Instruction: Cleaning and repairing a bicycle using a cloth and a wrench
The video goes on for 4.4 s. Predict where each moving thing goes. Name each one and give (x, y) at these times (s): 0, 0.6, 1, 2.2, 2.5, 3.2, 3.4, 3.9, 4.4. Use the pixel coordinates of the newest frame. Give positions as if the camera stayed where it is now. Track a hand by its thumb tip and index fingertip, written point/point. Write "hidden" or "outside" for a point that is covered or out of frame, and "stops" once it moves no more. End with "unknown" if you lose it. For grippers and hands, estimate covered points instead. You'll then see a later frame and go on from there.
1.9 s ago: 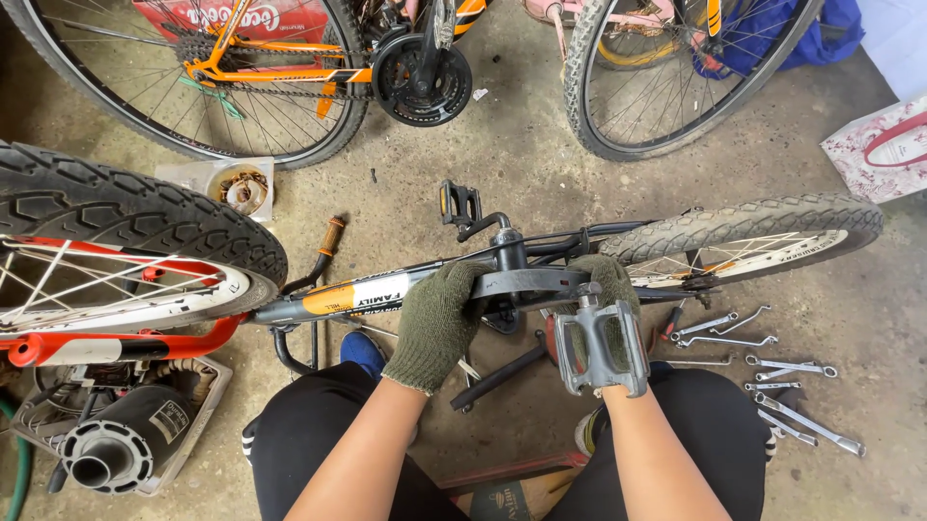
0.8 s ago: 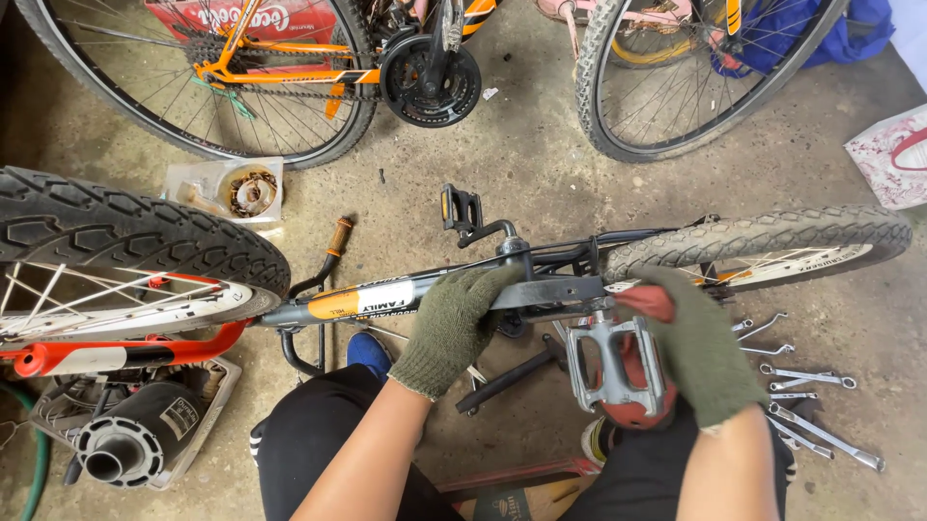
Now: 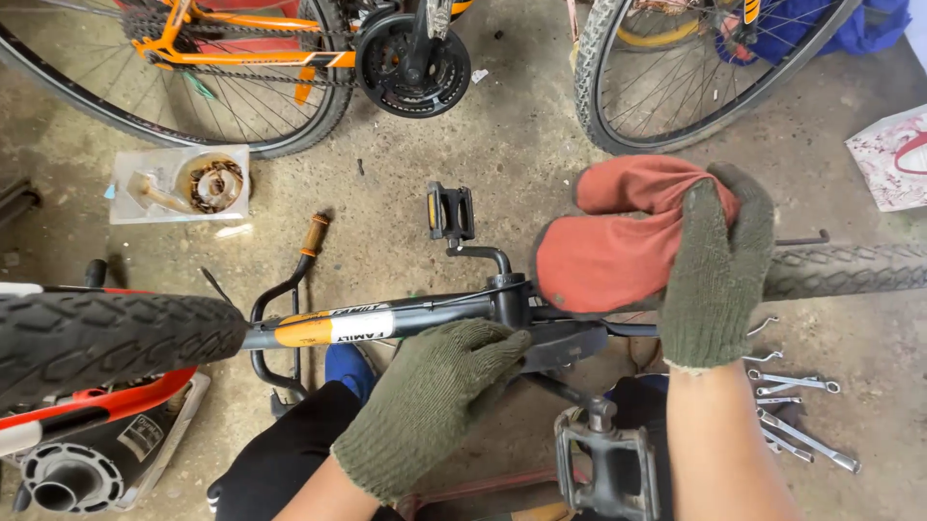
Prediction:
red cloth: (620, 239) (552, 251) (520, 269) (548, 248) (537, 285) (519, 293) (516, 302) (496, 300) (499, 297)
left hand: (503, 384)/(529, 344) (474, 366)/(496, 332) (468, 366)/(484, 341) (461, 366)/(456, 365) (466, 357)/(452, 366) (487, 328)/(494, 265) (483, 327)/(491, 286) (466, 323)/(456, 292) (460, 320)/(450, 289)
right hand: (701, 195)/(716, 169) (553, 266)/(548, 210) (526, 332)/(514, 310) (547, 298)/(545, 265) (516, 347)/(503, 337) (518, 336)/(511, 289) (530, 335)/(535, 289) (513, 322)/(521, 298) (513, 309)/(525, 296)

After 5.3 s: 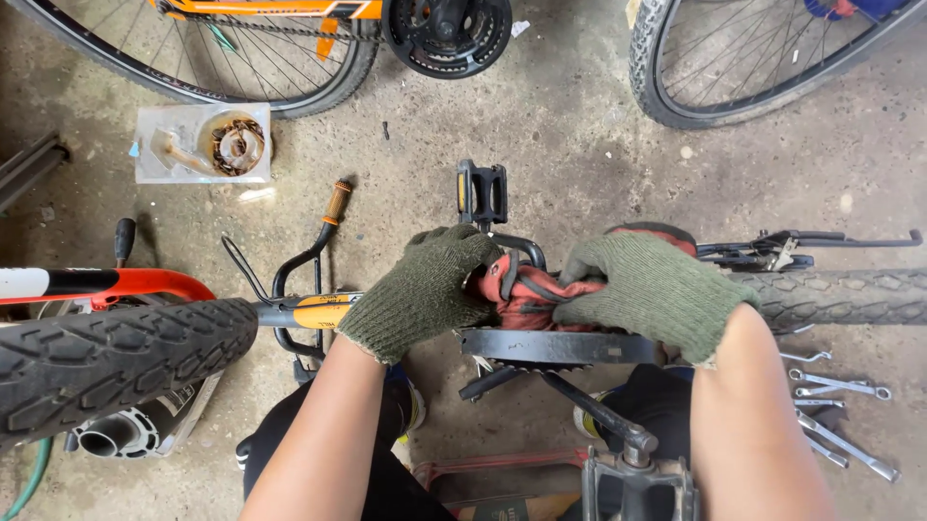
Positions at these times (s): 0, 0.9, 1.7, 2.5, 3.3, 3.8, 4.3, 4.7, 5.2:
red cloth: (539, 295) (296, 407) (501, 411) (498, 383) (501, 349) (494, 359) (484, 360) (479, 382) (476, 362)
grey bicycle pedal with crank: (637, 489) (637, 489) (637, 489) (665, 400) (705, 436) (657, 456) (627, 475) (622, 471) (641, 463)
left hand: (510, 309)/(495, 258) (268, 388)/(240, 320) (478, 384)/(472, 365) (481, 347)/(455, 321) (515, 317)/(480, 248) (490, 311)/(468, 262) (485, 328)/(452, 294) (473, 354)/(465, 321) (443, 330)/(460, 300)
right hand: (561, 314)/(576, 299) (604, 310)/(617, 255) (587, 489)/(663, 379) (643, 387)/(666, 333) (688, 412)/(723, 347) (663, 427)/(654, 357) (635, 458)/(617, 377) (631, 457)/(616, 375) (631, 420)/(621, 356)

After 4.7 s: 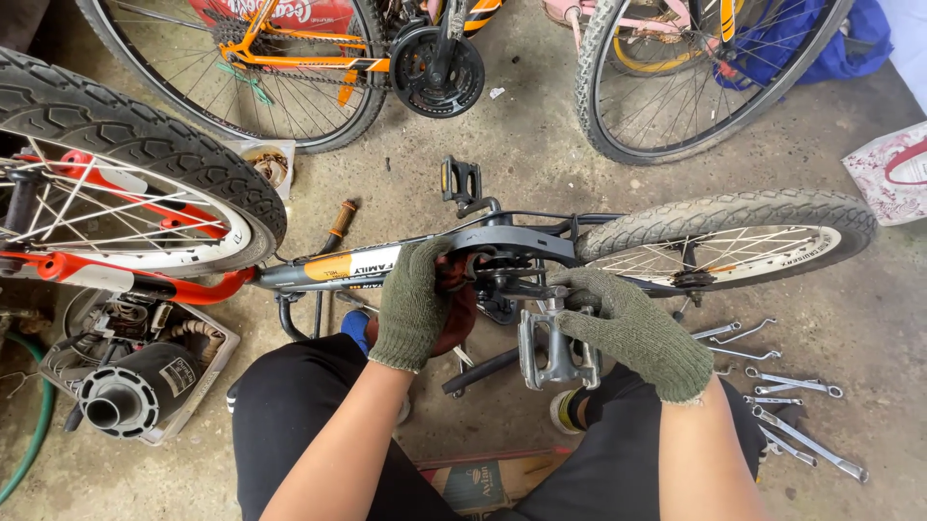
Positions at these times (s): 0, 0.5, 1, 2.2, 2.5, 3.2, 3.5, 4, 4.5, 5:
red cloth: (455, 297) (452, 279) (460, 315) (428, 273) (422, 282) (448, 306) (449, 299) (454, 296) (487, 307) (600, 361)
grey bicycle pedal with crank: (559, 344) (572, 336) (570, 331) (538, 340) (506, 351) (516, 343) (519, 335) (539, 306) stops
left hand: (451, 278)/(444, 243) (428, 249)/(441, 232) (461, 293)/(419, 252) (428, 273)/(393, 246) (411, 271)/(406, 246) (461, 276)/(453, 242) (468, 276)/(459, 241) (473, 259)/(461, 248) (490, 282)/(457, 245) (439, 282)/(420, 255)
right hand: (562, 326)/(553, 283) (560, 299)/(554, 267) (564, 292)/(555, 264) (545, 285)/(536, 267) (513, 289)/(511, 274) (510, 314)/(532, 332) (507, 316)/(526, 321) (500, 327)/(512, 309) (494, 334)/(498, 297) (624, 320)/(607, 275)

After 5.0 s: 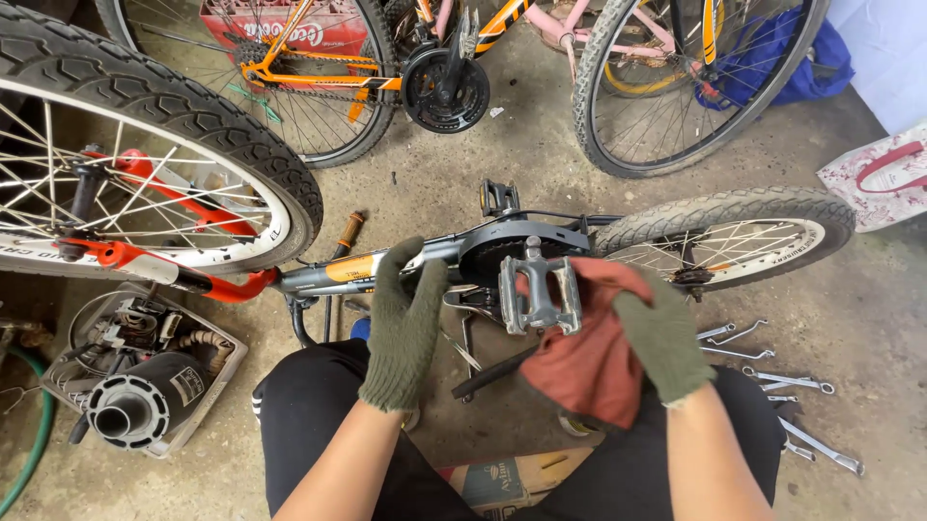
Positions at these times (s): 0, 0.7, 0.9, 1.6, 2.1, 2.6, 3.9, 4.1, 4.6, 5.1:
red cloth: (594, 347) (478, 283) (500, 305) (507, 275) (514, 272) (507, 277) (499, 304) (516, 305) (514, 310) (493, 328)
grey bicycle pedal with crank: (539, 292) (450, 330) (443, 318) (449, 314) (451, 310) (452, 317) (460, 317) stops
left hand: (448, 267)/(429, 245) (466, 287)/(466, 272) (483, 306)/(455, 275) (475, 309)/(440, 274) (468, 313)/(441, 290) (473, 315)/(445, 308) (486, 324)/(449, 316) (490, 325)/(453, 320) (501, 326)/(459, 322) (508, 324)/(465, 315)
right hand: (615, 309)/(598, 267) (486, 311)/(487, 270) (502, 286)/(526, 258) (497, 292)/(527, 264) (511, 268)/(532, 263) (516, 275)/(525, 262) (498, 303)/(504, 286) (523, 301)/(523, 294) (519, 308)/(521, 297) (518, 319)/(503, 304)

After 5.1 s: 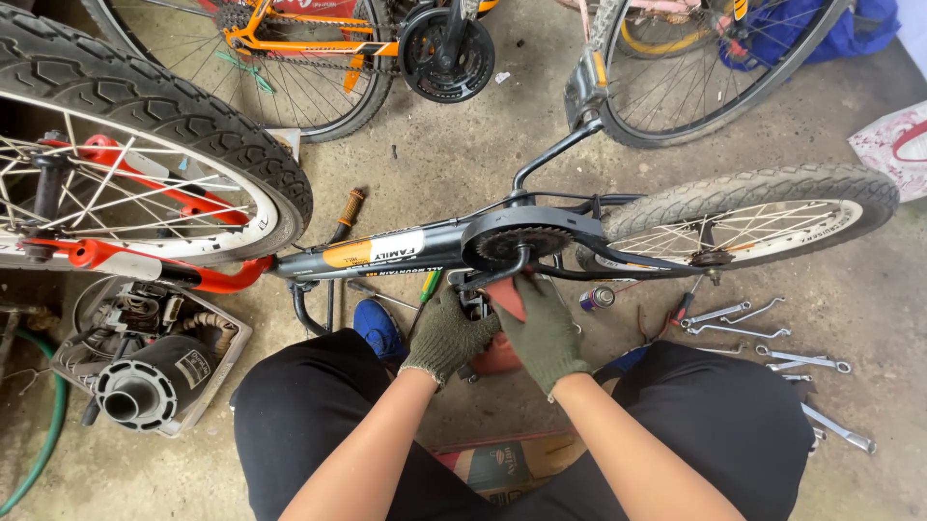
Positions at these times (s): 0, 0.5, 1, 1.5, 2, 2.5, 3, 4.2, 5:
red cloth: (503, 316) (496, 285) (518, 290) (526, 330) (444, 324) (421, 391) (398, 372) (424, 327) (399, 247)
grey bicycle pedal with crank: (472, 304) (472, 306) (474, 305) (454, 308) stops
left hand: (519, 312)/(474, 301) (519, 318)/(476, 302) (512, 320)/(473, 309) (476, 309)/(445, 271) (393, 332)/(401, 293) (379, 374)/(404, 321) (348, 391)/(367, 340) (389, 317)/(381, 303) (372, 247)/(333, 240)
right hand: (529, 306)/(513, 290) (499, 311)/(499, 279) (521, 311)/(527, 270) (554, 354)/(553, 298) (501, 368)/(519, 320) (469, 390)/(449, 335) (493, 366)/(472, 328) (420, 293)/(410, 269) (419, 186)/(423, 165)

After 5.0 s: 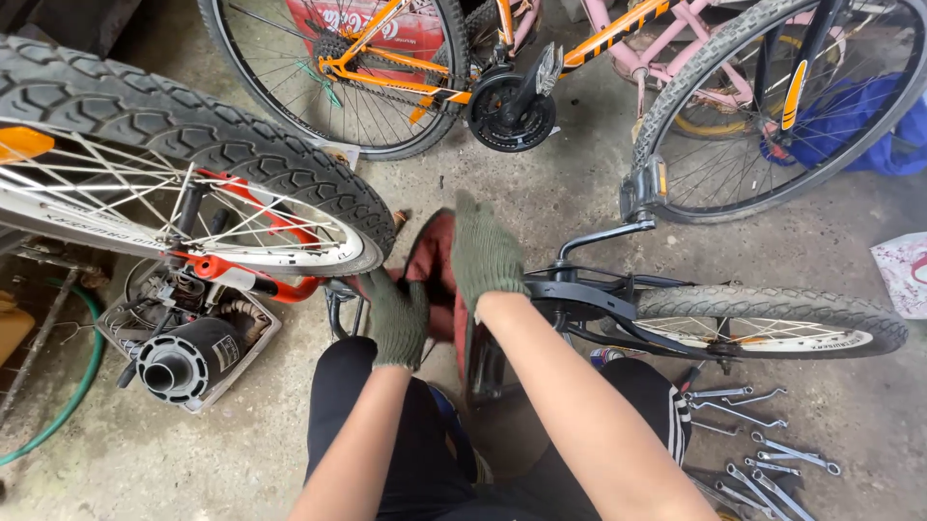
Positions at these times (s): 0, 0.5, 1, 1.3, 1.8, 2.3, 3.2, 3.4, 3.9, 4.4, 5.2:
red cloth: (439, 282) (435, 286) (448, 292) (420, 291) (410, 287) (389, 297) (393, 298) (419, 294) (395, 305) (413, 292) (413, 290)
left hand: (412, 276)/(375, 262) (426, 251)/(410, 226) (431, 285)/(427, 261) (467, 291)/(457, 271) (488, 278)/(494, 265) (435, 264)/(427, 259) (443, 264)/(434, 275) (501, 263)/(483, 285) (412, 268)/(408, 271) (478, 257)/(468, 282) (483, 272)/(483, 268)
right hand: (470, 232)/(478, 213) (465, 260)/(475, 214) (531, 415)/(528, 386) (528, 401)/(526, 375) (527, 401)/(522, 380) (525, 405)/(519, 385) (520, 404)/(516, 393) (526, 409)/(516, 392) (522, 405)/(518, 389) (522, 404)/(519, 389) (547, 414)/(545, 394)

